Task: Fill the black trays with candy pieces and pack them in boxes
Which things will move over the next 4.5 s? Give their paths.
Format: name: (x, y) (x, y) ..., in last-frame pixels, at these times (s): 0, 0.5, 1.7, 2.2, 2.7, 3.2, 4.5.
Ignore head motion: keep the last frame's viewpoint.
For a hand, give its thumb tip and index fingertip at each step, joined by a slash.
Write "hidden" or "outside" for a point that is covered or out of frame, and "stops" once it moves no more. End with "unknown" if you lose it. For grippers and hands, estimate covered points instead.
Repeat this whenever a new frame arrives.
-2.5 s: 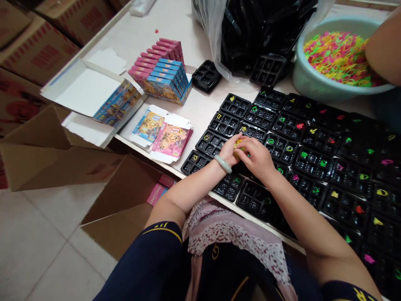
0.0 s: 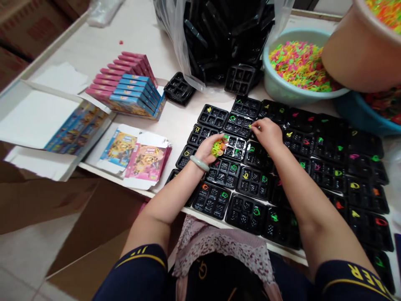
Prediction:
bunch of yellow, green and orange plastic rings: (218, 148) (213, 151) (220, 145) (215, 144) (214, 144) (208, 145) (195, 155)
left hand: (224, 135)/(224, 139) (220, 137)/(220, 141) (224, 130)/(229, 133) (219, 122)/(225, 131) (221, 129)/(220, 131) (218, 132)/(216, 133) (195, 136)/(206, 140)
right hand: (251, 128)/(250, 129) (240, 151)/(236, 151) (258, 102)/(255, 103) (216, 135)/(217, 134) (219, 127)/(221, 126) (215, 129)/(218, 129) (202, 145)/(197, 143)

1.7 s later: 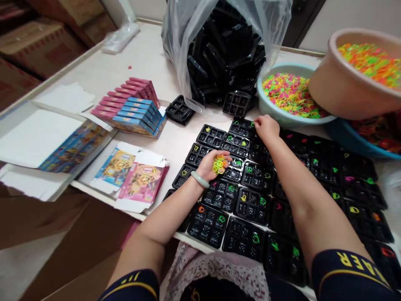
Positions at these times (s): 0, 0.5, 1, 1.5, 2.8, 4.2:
bunch of yellow, green and orange plastic rings: (220, 166) (215, 165) (214, 165) (208, 165) (195, 175) (181, 203)
left hand: (224, 151)/(228, 154) (219, 144)/(225, 152) (221, 150)/(220, 151) (218, 153)/(216, 153) (196, 156)/(206, 160) (175, 187)/(181, 194)
right hand: (256, 123)/(254, 124) (216, 156)/(217, 155) (219, 149)/(221, 147) (215, 150)/(218, 150) (202, 165)/(197, 163) (182, 206)/(183, 206)

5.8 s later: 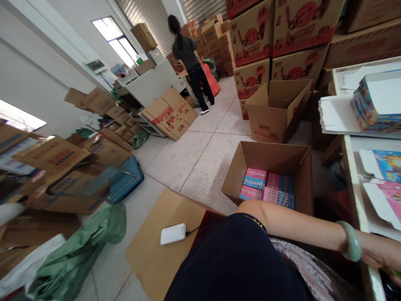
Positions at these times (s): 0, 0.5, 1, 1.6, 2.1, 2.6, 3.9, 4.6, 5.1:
bunch of yellow, green and orange plastic rings: hidden hidden (361, 216) (369, 219) outside outside (361, 244) (359, 250) (366, 262)

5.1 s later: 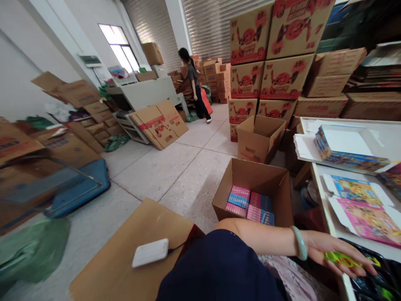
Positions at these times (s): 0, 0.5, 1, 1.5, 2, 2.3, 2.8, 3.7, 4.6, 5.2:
bunch of yellow, green and orange plastic rings: (341, 260) (356, 257) outside hidden hidden hidden hidden hidden hidden hidden
left hand: (370, 269)/(369, 277) (377, 259)/(378, 272) outside unknown

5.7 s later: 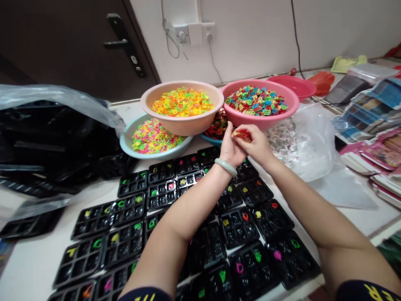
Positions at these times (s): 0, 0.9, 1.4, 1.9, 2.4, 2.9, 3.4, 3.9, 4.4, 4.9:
bunch of multicolored plastic charms: (243, 135) (249, 220) (238, 215) (211, 243) (213, 247) (214, 255) (213, 264) (211, 267) (210, 270) (227, 286)
red plastic charm: hidden hidden (278, 206) (287, 237) (284, 224) stops
red plastic charm: hidden hidden hidden hidden hidden (324, 280) (322, 276) (318, 284) (321, 283) (303, 287)
left hand: (231, 123)/(246, 128) (244, 201)/(251, 205) (236, 200)/(245, 204) (213, 220)/(222, 229) (213, 226)/(223, 234) (215, 232)/(223, 242) (214, 238)/(223, 249) (213, 240)/(221, 251) (213, 243)/(221, 253) (235, 264)/(239, 269)
right hand: (238, 137)/(236, 131) (257, 213)/(252, 208) (274, 199)/(272, 200) (291, 233)/(291, 234) (286, 226)/(287, 229) (315, 267)/(311, 252) (312, 268)/(312, 256) (313, 269)/(310, 261) (317, 271)/(311, 261) (317, 270)/(318, 262)

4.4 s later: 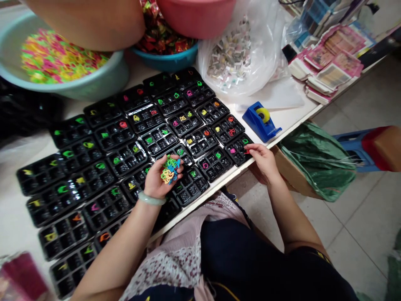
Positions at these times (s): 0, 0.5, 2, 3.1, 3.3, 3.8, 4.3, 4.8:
bunch of multicolored plastic charms: (170, 171) (184, 173) (164, 167) (180, 164) (181, 165) (179, 168) (181, 166) (177, 157)
red plastic charm: (247, 150) (241, 156) stops
yellow plastic charm: hidden hidden (183, 122) (186, 130) stops
blue plastic charm: hidden hidden hidden (183, 159) (193, 151) (194, 147) (196, 146) (197, 145)
green plastic charm: hidden hidden hidden hidden hidden hidden (190, 152) (216, 115)
left hand: (168, 154)/(176, 158) (188, 159)/(192, 161) (164, 152)/(169, 156) (181, 149)/(187, 152) (182, 150)/(187, 154) (184, 154)/(188, 158) (188, 151)/(192, 154) (180, 146)/(186, 144)
right hand: (250, 150)/(247, 147) (249, 149)/(251, 145) (185, 121)/(184, 121) (188, 161)/(183, 161) (198, 147)/(196, 148) (193, 151)/(190, 146) (188, 154)/(191, 151) (216, 115)/(217, 115)

